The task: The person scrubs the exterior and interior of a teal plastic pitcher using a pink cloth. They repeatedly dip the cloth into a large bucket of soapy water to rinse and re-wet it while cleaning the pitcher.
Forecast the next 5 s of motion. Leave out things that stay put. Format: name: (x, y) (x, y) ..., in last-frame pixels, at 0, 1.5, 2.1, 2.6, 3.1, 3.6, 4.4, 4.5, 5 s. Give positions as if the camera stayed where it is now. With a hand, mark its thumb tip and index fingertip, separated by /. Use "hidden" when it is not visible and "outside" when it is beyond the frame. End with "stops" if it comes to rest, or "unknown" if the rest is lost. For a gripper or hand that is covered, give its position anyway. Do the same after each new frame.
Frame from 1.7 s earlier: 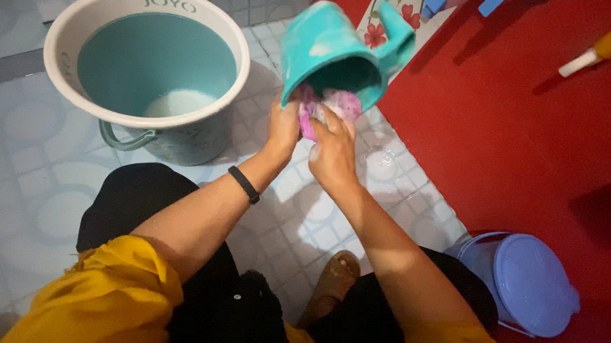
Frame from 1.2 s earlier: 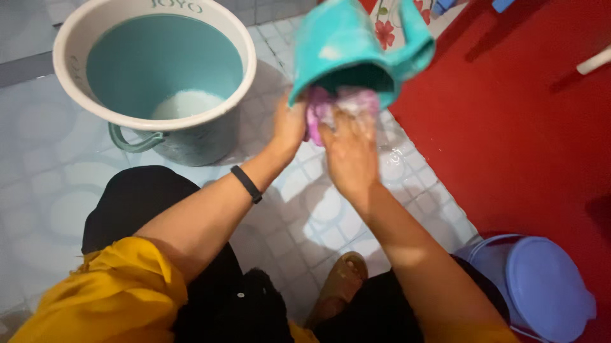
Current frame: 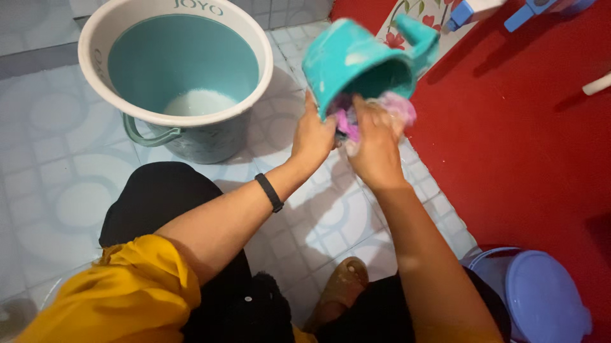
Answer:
teal plastic pitcher: (359, 67) (346, 132) (303, 198) (315, 224) (313, 228) (319, 230) (320, 228) stops
pink cloth: (370, 116) (331, 160) (288, 228) (318, 221) (324, 233) (325, 233) (305, 245) stops
left hand: (332, 117)/(313, 86) (317, 124)/(334, 102) (283, 185)/(292, 173) (296, 209)/(306, 198) (308, 216)/(316, 205) (311, 215)/(320, 207) (313, 205)/(314, 199) stops
right hand: (348, 140)/(355, 98) (325, 176)/(315, 162) (287, 217)/(287, 214) (301, 241)/(304, 240) (307, 248)/(308, 246) (309, 250)/(307, 246) (299, 246)/(299, 246) (306, 255)/(305, 255) (307, 254)/(306, 253)

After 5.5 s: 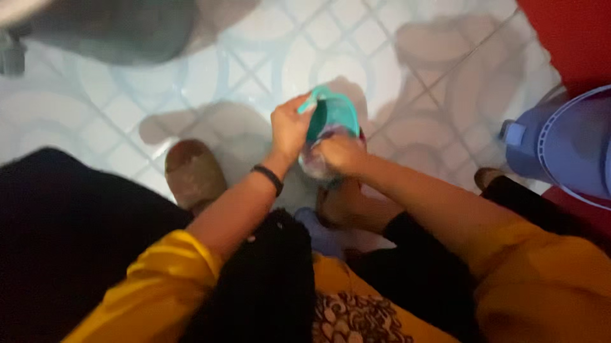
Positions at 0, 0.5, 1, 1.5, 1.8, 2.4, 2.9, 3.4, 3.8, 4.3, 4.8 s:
teal plastic pitcher: (331, 129) (328, 130) (326, 130) (328, 128) (327, 135) (324, 104) (302, 96) (311, 91) (319, 102) (317, 96) (315, 107)
pink cloth: (323, 152) (329, 127) (320, 152) (317, 161) (313, 156) (292, 132) (287, 107) (318, 91) (301, 128) (300, 121) (303, 135)
left hand: (314, 109)/(310, 99) (311, 102)/(312, 93) (289, 125)/(296, 100) (294, 118)/(305, 98) (304, 104)/(307, 87) (311, 149)/(287, 126) (284, 119)/(263, 84) (275, 91)/(268, 83) (282, 95)/(276, 87) (279, 94)/(272, 86) (278, 98)/(271, 90)
right hand: (324, 152)/(324, 149) (301, 130)/(301, 121) (303, 158)/(311, 158) (314, 166)/(319, 170) (306, 164)/(310, 153) (293, 92)/(288, 116) (292, 109)/(288, 93) (297, 106)/(296, 102) (286, 105)/(290, 110) (286, 112)/(286, 110) (295, 111)/(290, 109)

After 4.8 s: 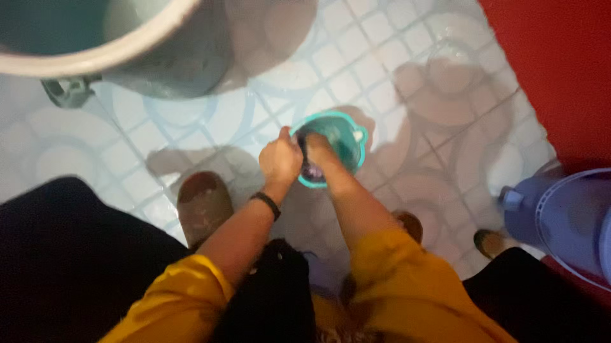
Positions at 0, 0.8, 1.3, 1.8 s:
teal plastic pitcher: (328, 148) (341, 78) (364, 76) (420, 104)
pink cloth: (312, 169) (318, 117) (325, 122) (360, 132)
left hand: (295, 136)/(290, 127) (315, 134)/(321, 128) (335, 132)/(341, 124) (358, 192)/(342, 105)
right hand: (308, 146)/(304, 142) (311, 122)/(323, 124) (321, 125)/(328, 119) (373, 77)/(381, 64)

